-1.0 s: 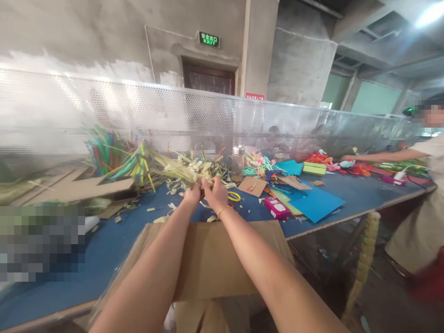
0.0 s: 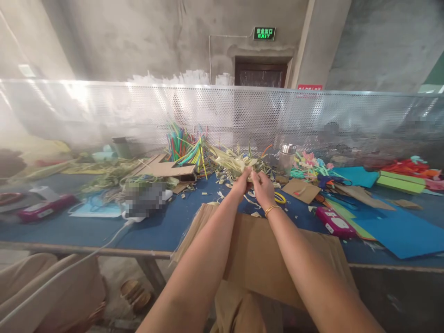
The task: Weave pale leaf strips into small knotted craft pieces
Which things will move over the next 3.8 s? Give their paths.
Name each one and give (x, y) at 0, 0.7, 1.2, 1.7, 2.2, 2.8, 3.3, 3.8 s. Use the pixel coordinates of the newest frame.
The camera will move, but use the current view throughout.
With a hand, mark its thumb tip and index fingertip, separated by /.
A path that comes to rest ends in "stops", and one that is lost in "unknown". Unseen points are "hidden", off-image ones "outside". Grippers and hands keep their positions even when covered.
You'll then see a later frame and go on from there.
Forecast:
pale corn husk: (239, 166) (248, 169) (239, 170) (253, 172) (240, 166) stops
left hand: (251, 167)/(254, 179) (253, 177)/(254, 182) unknown

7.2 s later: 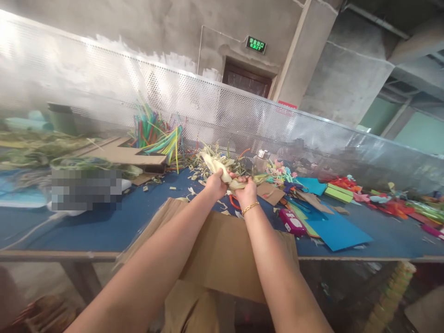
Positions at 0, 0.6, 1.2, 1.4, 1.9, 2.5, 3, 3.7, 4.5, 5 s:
pale corn husk: (221, 172) (222, 168) (245, 161) (259, 174) (235, 167) (246, 166) (239, 162) (236, 170) (246, 172) (246, 170)
left hand: (222, 169)/(227, 170) (228, 167)/(228, 172) (243, 184)/(240, 186) (248, 183)/(242, 190) (234, 172)/(235, 185) (240, 176)/(232, 192) (241, 176)/(235, 185) (238, 176)/(238, 187) (207, 167)/(211, 170) (221, 166)/(220, 172)

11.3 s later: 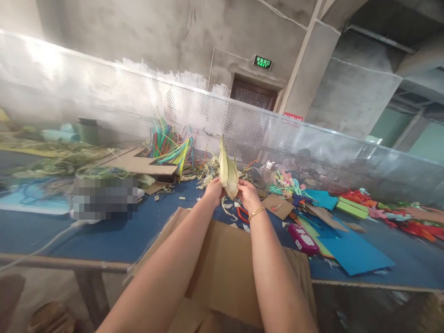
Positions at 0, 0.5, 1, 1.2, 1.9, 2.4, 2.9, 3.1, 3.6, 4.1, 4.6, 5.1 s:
pale corn husk: (228, 172) (224, 172) (241, 172) (239, 173) (239, 168) (225, 172) (225, 173) (228, 168) (205, 172) (223, 177) (231, 179) (230, 176)
left hand: (228, 180)/(226, 181) (230, 177)/(223, 177) (237, 183)/(231, 183) (236, 183)/(229, 185) (231, 185)/(228, 184) (229, 180)/(225, 181) (229, 181)/(225, 181) (229, 183)/(225, 182) (216, 175)/(211, 175) (225, 177)/(221, 178) (216, 171)/(210, 176) (209, 170)/(204, 175)
right hand: (235, 184)/(235, 181) (234, 184)/(235, 182) (241, 180)/(244, 178) (243, 181)/(245, 178) (230, 181)/(235, 182) (233, 182)/(232, 184) (245, 177)/(242, 181) (234, 182)/(237, 182) (247, 174)/(245, 175) (230, 187)/(229, 189) (245, 183)/(246, 184) (250, 180)/(252, 180)

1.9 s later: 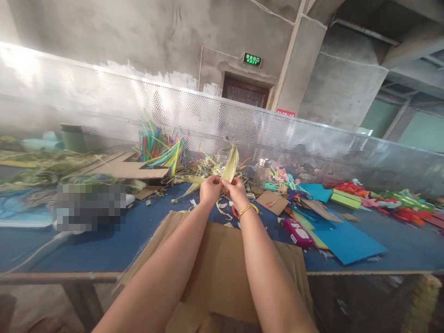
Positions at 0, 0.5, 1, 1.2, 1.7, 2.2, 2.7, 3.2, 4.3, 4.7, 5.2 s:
pale corn husk: (230, 166) (216, 172) (217, 172) (219, 167) (196, 173) (215, 177) (223, 178) (222, 176) (224, 173) (227, 173) (262, 193)
pale corn husk leaf: (196, 182) (196, 182) (196, 182) hidden hidden hidden hidden hidden hidden hidden (212, 187)
left hand: (224, 184)/(221, 183) (222, 180)/(218, 181) (222, 180)/(218, 181) (222, 182)/(218, 181) (208, 175)/(203, 175) (218, 176)/(214, 178) (208, 171)/(202, 176) (200, 171)/(196, 175) (226, 182)/(219, 178) (224, 185)/(218, 178) (210, 191)/(209, 188)
right hand: (223, 180)/(228, 181) (226, 181)/(225, 183) (238, 175)/(236, 180) (227, 181)/(230, 181) (239, 172)/(238, 173) (224, 186)/(222, 188) (238, 181)/(239, 182) (244, 178)/(245, 178) (237, 177)/(233, 183) (233, 184)/(232, 189) (237, 185)/(238, 184)

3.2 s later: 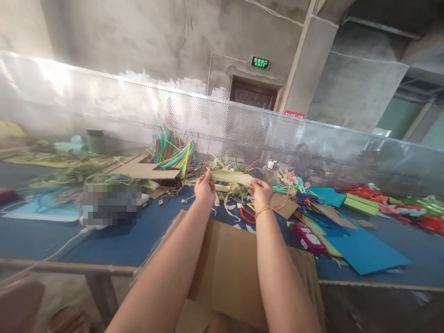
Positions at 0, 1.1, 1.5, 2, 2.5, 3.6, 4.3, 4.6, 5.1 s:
pale corn husk: (231, 178) (233, 175) (235, 175) (270, 196) (272, 200) stops
pale corn husk leaf: hidden hidden hidden (221, 188) (231, 179) (232, 175) (240, 180) (235, 176) (242, 183)
left hand: (210, 173)/(205, 177) (235, 184)/(228, 180) (233, 187)/(227, 180) (218, 192)/(217, 190) (227, 180)/(230, 177) (232, 180)/(230, 184) (233, 182)/(231, 180) (235, 187)/(230, 189) unknown
right hand: (252, 180)/(253, 180) (245, 180)/(241, 185) (242, 186)/(240, 191) (245, 187)/(246, 186) (241, 186)/(238, 185) (234, 187)/(231, 188) (238, 186)/(239, 189) (235, 184)/(235, 189) (244, 188)/(244, 190)

